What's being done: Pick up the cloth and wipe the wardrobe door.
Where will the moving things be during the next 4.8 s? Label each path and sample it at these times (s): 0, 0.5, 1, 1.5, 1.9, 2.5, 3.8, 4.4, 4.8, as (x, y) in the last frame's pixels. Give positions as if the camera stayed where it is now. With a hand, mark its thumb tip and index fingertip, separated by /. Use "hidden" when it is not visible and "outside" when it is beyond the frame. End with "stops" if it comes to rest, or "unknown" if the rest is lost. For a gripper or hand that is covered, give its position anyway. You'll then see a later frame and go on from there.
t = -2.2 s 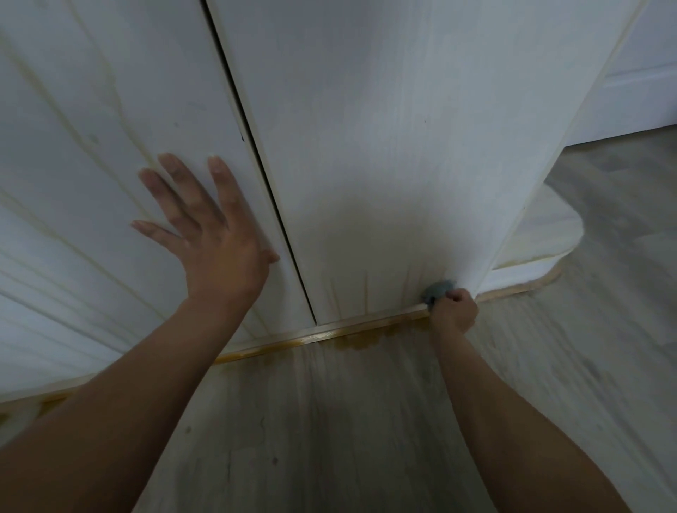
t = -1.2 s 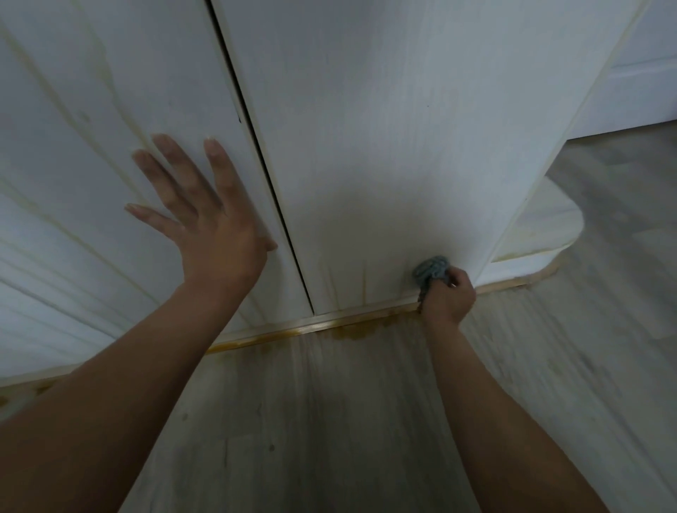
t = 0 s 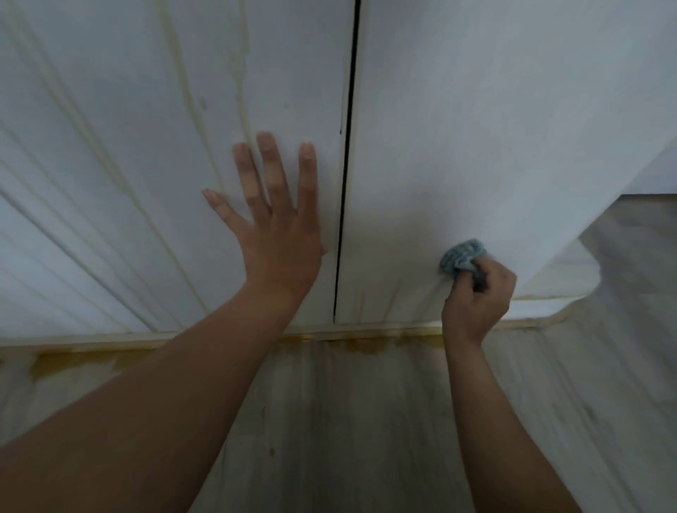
blue-green knitted cloth: (463, 261) (431, 307) (432, 240) (413, 268) (402, 296) (388, 303) (349, 300) (353, 300) (348, 330)
left hand: (310, 236)/(289, 146) (297, 228)/(300, 145) (282, 209)/(300, 142) (275, 206)/(301, 143) (298, 226)/(296, 142) (295, 225)/(299, 143) (299, 227)/(296, 144) (301, 228)/(303, 149) (300, 277)/(306, 210)
right hand: (470, 272)/(474, 261) (432, 316)/(439, 302) (442, 257)/(448, 245) (423, 281)/(421, 268) (411, 308)/(411, 291) (393, 313)/(393, 299) (363, 306)/(358, 297) (360, 312)/(358, 300) (356, 343)/(354, 330)

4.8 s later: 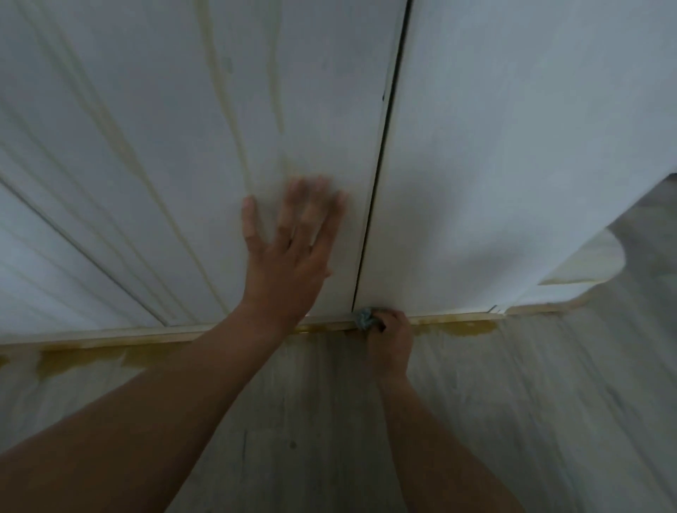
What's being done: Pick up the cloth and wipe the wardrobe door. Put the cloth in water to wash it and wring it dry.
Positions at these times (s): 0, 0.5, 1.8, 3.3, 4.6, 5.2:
blue-green knitted cloth: (366, 319) (496, 319) (407, 324) (367, 334) hidden hidden
left hand: (320, 265)/(331, 190) (324, 284)/(322, 205) (330, 281)/(320, 207) (323, 263)/(327, 211) unknown
right hand: (375, 332)/(373, 319) (503, 329)/(502, 329) (412, 340)/(407, 324) (365, 350)/(362, 337) unknown

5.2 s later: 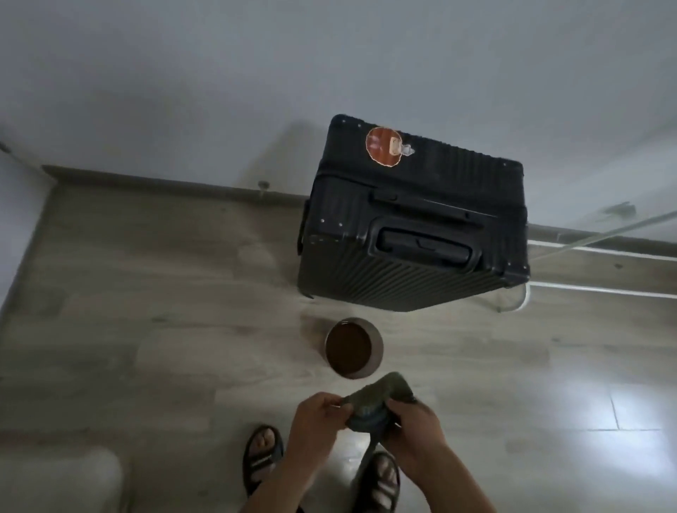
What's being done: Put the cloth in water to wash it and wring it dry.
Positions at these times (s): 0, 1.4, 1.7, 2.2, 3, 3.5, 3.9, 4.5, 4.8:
blue-green knitted cloth: (376, 404) (356, 349) (355, 352) (351, 351) (346, 352) (358, 356) (356, 352) (358, 335) (344, 340)
left hand: (350, 415)/(344, 419) (348, 341)/(344, 346) (347, 354)/(344, 350) (357, 354)/(361, 356) (349, 360)/(357, 352) (355, 360)/(361, 355) (353, 358)/(361, 351) (312, 362)/(319, 355) (314, 364)/(320, 357)
right hand: (385, 413)/(380, 409) (363, 351)/(354, 344) (366, 344)/(363, 347) (354, 338)/(356, 356) (356, 332)/(349, 344) (354, 326)/(352, 340) (350, 332)/(344, 338) (351, 334)/(349, 340) (349, 334)/(358, 336)

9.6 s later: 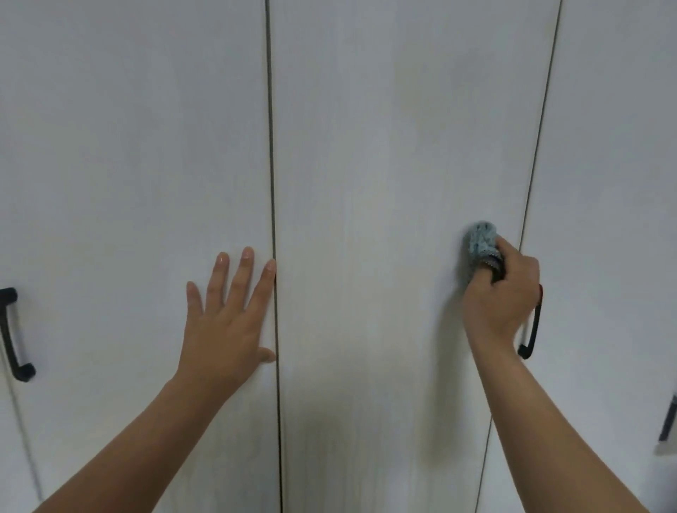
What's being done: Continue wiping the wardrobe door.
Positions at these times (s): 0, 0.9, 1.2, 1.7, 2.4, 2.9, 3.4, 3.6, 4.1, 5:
blue-green knitted cloth: (483, 249) (376, 315) (342, 319) (294, 327) (292, 361) (307, 362) (342, 370) (369, 326) (399, 326) (456, 367)
left hand: (273, 369)/(263, 264) (272, 367)/(262, 267) (274, 366)/(262, 265) (263, 380)/(231, 277) (264, 380)/(231, 278) (263, 380)/(233, 278) (259, 390)/(226, 300) (270, 423)/(243, 326) (266, 426)/(244, 328) (264, 426)/(246, 331)
right hand: (490, 270)/(494, 238) (399, 304)/(378, 296) (360, 311)/(343, 297) (308, 314)/(300, 303) (306, 345)/(294, 340) (319, 349)/(308, 343) (357, 354)/(345, 349) (390, 327)/(374, 311) (417, 330)/(407, 314) (474, 373)/(465, 350)

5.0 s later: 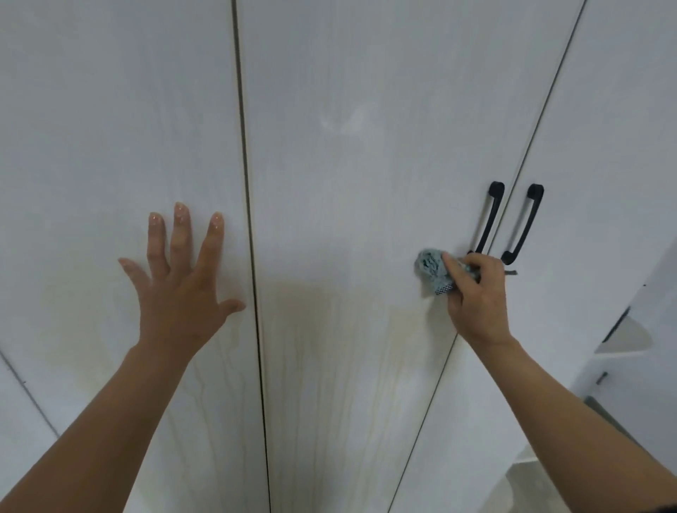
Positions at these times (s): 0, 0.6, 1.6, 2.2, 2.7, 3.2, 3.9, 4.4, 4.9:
blue-green knitted cloth: (437, 271) (460, 291) (436, 318) (395, 322) (395, 312) (389, 308) (358, 311) (346, 327) (329, 336)
right hand: (454, 277)/(449, 255) (457, 308)/(457, 295) (434, 338)/(436, 315) (407, 336)/(403, 317) (399, 338)/(402, 311) (394, 331)/(398, 305) (377, 323)/(368, 300) (361, 335)/(352, 316) (344, 334)/(337, 320)

